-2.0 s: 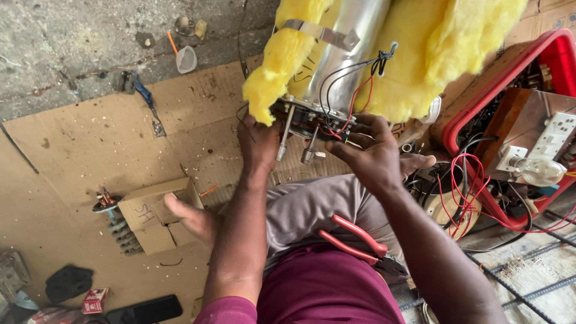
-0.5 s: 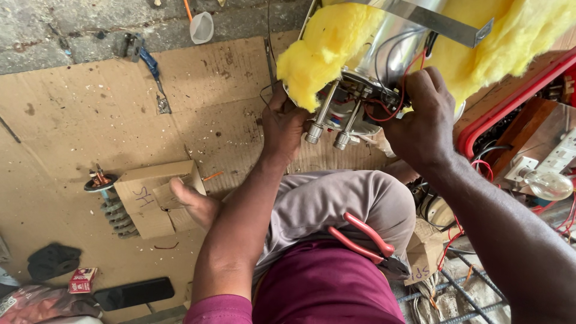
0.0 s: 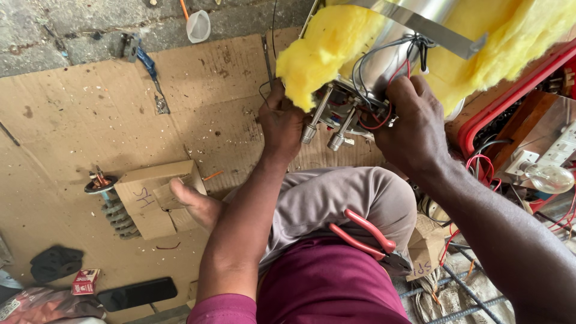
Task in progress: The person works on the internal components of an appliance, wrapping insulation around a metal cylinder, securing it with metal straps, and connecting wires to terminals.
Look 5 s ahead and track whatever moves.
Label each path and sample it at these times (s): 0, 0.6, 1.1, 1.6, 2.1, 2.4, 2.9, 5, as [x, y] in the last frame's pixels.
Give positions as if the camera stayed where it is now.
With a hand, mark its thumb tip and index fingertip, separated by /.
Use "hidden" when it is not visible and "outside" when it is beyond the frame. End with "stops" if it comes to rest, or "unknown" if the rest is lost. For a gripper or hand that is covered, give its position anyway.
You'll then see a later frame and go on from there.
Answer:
steel water heater tank assembly: [383, 54] [349, 29] [344, 27] [350, 28] [381, 39] [392, 43] [373, 37] [337, 75]
narrow yellow insulation piece: [324, 50] [271, 25] [257, 17] [272, 17] [314, 27] [331, 33] [310, 37] hidden
wide yellow insulation piece: [500, 40] [482, 47] [486, 56] [487, 51] [488, 60] [482, 54] [468, 44] [408, 126]
metal strap with bent end: [423, 25] hidden hidden hidden hidden [485, 14] hidden hidden
red and black wire bundle: [405, 50] [376, 13] [388, 17] [395, 17] [411, 32] [414, 44] [414, 18] hidden
left hand: [308, 95]/[301, 70] [350, 124]/[340, 112] [333, 133]/[327, 122] [298, 122]/[294, 107] [293, 94]/[298, 83] [296, 95]/[290, 82] [292, 89]/[284, 80] [284, 95]/[293, 100]
right hand: [369, 112]/[383, 98] [334, 82]/[363, 76] [326, 76]/[358, 63] [334, 76]/[365, 65] [354, 97]/[382, 82] [362, 106]/[391, 97] [361, 92]/[394, 79] [340, 86]/[349, 68]

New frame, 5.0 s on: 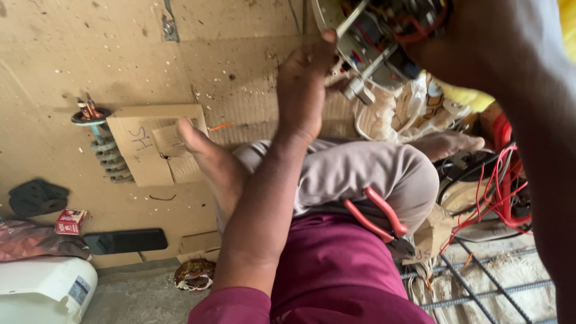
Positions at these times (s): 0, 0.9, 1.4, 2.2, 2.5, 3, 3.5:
steel water heater tank assembly: [396, 22] [422, 17] [422, 16] [426, 22] [436, 13] [440, 6] [439, 6]
wide yellow insulation piece: [468, 97] [559, 29] [486, 71] [488, 63] [497, 53] [499, 48] [493, 50]
red and black wire bundle: hidden [473, 3] [446, 28] [452, 29] [460, 25] [458, 19] [462, 14]
left hand: [325, 40]/[331, 51] [334, 50]/[340, 43] [335, 48]/[340, 48] [326, 67]/[327, 71] [319, 72]/[328, 77] [300, 76]/[322, 72] [291, 71]/[314, 58]
right hand: [398, 35]/[416, 13] [396, 68]/[422, 51] [448, 16]/[455, 0] outside outside outside outside

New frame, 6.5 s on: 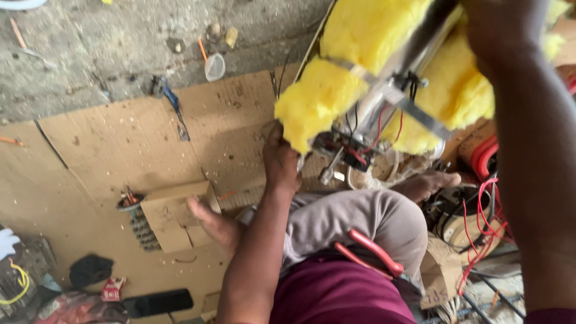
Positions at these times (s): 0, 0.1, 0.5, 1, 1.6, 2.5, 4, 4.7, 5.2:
steel water heater tank assembly: [396, 76] [390, 81] [388, 71] [396, 75] [400, 82] [397, 82] [392, 77] [395, 55] [389, 27]
narrow yellow insulation piece: [342, 63] [340, 64] [325, 63] [343, 68] [351, 69] [349, 71] [333, 71] [344, 31] [336, 8]
wide yellow insulation piece: [450, 95] [458, 86] [482, 70] [488, 71] [484, 67] [484, 69] [489, 59] [502, 34] [470, 50]
metal strap with bent end: [392, 95] [391, 83] [397, 63] [411, 74] [414, 93] [409, 84] [400, 83] [386, 66] [384, 49]
red and black wire bundle: [400, 90] [400, 89] [398, 84] [402, 93] [406, 103] [415, 104] [404, 101] [392, 82] [413, 59]
left hand: [299, 130]/[295, 113] [297, 129]/[294, 114] [292, 142]/[302, 132] [305, 138]/[322, 129] [313, 141]/[301, 118] [317, 140]/[305, 115] [320, 149]/[310, 137] [304, 143]/[303, 131] [298, 132]/[302, 123]

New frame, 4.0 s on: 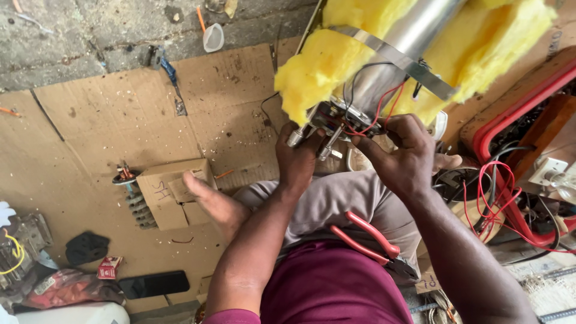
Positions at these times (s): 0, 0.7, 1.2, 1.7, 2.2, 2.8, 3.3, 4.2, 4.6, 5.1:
steel water heater tank assembly: [392, 63] [395, 40] [388, 12] [376, 27] stops
narrow yellow insulation piece: [333, 52] [345, 11] outside outside stops
wide yellow insulation piece: [486, 45] [499, 20] [468, 37] [477, 29] [468, 40] [494, 58] outside outside outside outside
metal strap with bent end: [396, 56] [382, 36] [379, 18] [371, 44] [371, 44] [371, 44] [371, 44] [353, 29] outside outside
red and black wire bundle: [400, 76] [388, 57] [408, 32] [434, 29] [467, 82] [394, 227] [400, 242] outside stops
left hand: [320, 132]/[311, 122] [304, 123]/[304, 113] [299, 113]/[303, 105] [344, 154]/[337, 142] [473, 80]/[474, 66] [379, 236]/[394, 228] [399, 253]/[410, 235] [333, 39]/outside outside outside
right hand: [358, 140]/[384, 128] [404, 24]/outside [437, 3]/outside [556, 59]/[518, 62] [537, 71]/[489, 68] [539, 89]/[538, 68] [436, 51]/[464, 18] [430, 64]/[462, 20] [456, 37]/outside [425, 9]/outside

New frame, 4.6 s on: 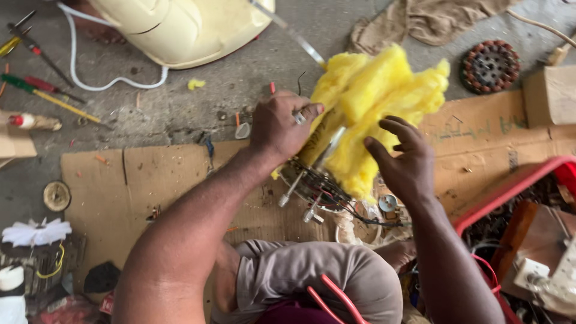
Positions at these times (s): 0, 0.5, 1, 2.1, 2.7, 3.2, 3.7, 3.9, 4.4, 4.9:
steel water heater tank assembly: [326, 144] [326, 144] [326, 144] [340, 117] [333, 112] [335, 89] [337, 93] [338, 91] [340, 89] [349, 87]
narrow yellow insulation piece: [328, 90] [328, 90] [328, 90] [328, 90] [328, 90] [302, 98] [305, 109] [303, 114] [307, 106] [328, 82]
wide yellow insulation piece: [383, 108] [394, 89] [381, 89] [381, 89] [381, 89] [381, 89] [382, 81] [387, 79] [394, 75] [395, 73]
metal strap with bent end: [300, 117] [279, 86] [282, 78] [285, 139] [300, 142] [307, 120] [314, 128] [309, 123] [322, 123] [314, 127]
red and black wire bundle: [364, 216] [364, 216] [364, 216] [364, 216] [364, 216] [364, 216] [403, 140] [404, 142] [403, 142] [402, 146]
left hand: [324, 114]/[310, 106] [302, 85]/[289, 102] [300, 85]/[294, 96] [302, 132]/[294, 133] [318, 137]/[308, 132] [299, 68]/[286, 79] [304, 88]/[297, 80] [296, 82]/[289, 72] [306, 75]/[300, 67] [333, 140]/[345, 131]
right hand: [369, 141]/[382, 120] [326, 122]/[324, 106] [375, 163]/[388, 142] [357, 200]/[362, 184] [341, 198]/[342, 190] [328, 141]/[328, 148] [338, 151]/[335, 152] [341, 153]/[341, 153] [342, 152]/[344, 152] [347, 153]/[348, 151]

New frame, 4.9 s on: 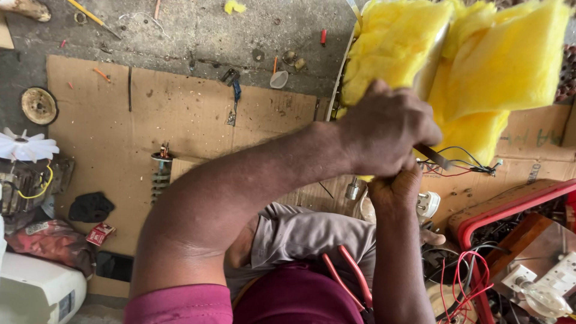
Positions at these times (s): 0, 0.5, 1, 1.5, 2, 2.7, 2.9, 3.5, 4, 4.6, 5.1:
steel water heater tank assembly: [430, 76] [416, 88] [407, 95] [409, 97] [416, 93] [414, 91] [403, 86] [416, 88] [410, 92] [419, 102] [425, 95]
narrow yellow insulation piece: [392, 54] [373, 78] [349, 86] [340, 83] [345, 81] [341, 64] [349, 69] [379, 75] [375, 61] [377, 61] [381, 49]
wide yellow insulation piece: [495, 76] [499, 83] [495, 88] [501, 96] [527, 101] [522, 101] [508, 95] [509, 98] [504, 97] [505, 104] [510, 93]
metal strap with bent end: [430, 155] [325, 73] [471, 117] stops
red and black wire bundle: [468, 165] [478, 177] [526, 193] [538, 200] [537, 195] [522, 183] [505, 171] [494, 176] [493, 184] [507, 190] [526, 183]
left hand: [415, 154]/[433, 147] [286, 28]/[303, 54] [424, 66]/[351, 36] [374, 58]/[370, 58] [394, 46]/[395, 36] [387, 20]/[385, 14] [406, 32]/[397, 10] [446, 48]/outside [407, 89]/[402, 71] [429, 105]/[420, 84] [419, 113]/[436, 86]
right hand: [397, 151]/[398, 147] [395, 148]/[389, 147] [388, 155]/[382, 153] [391, 163]/[387, 160] [396, 168]/[398, 171] [395, 162]/[395, 166] [386, 150]/[384, 151] [388, 152]/[380, 151] [375, 156]/[371, 156] [371, 155]/[370, 157] [378, 149]/[380, 148]

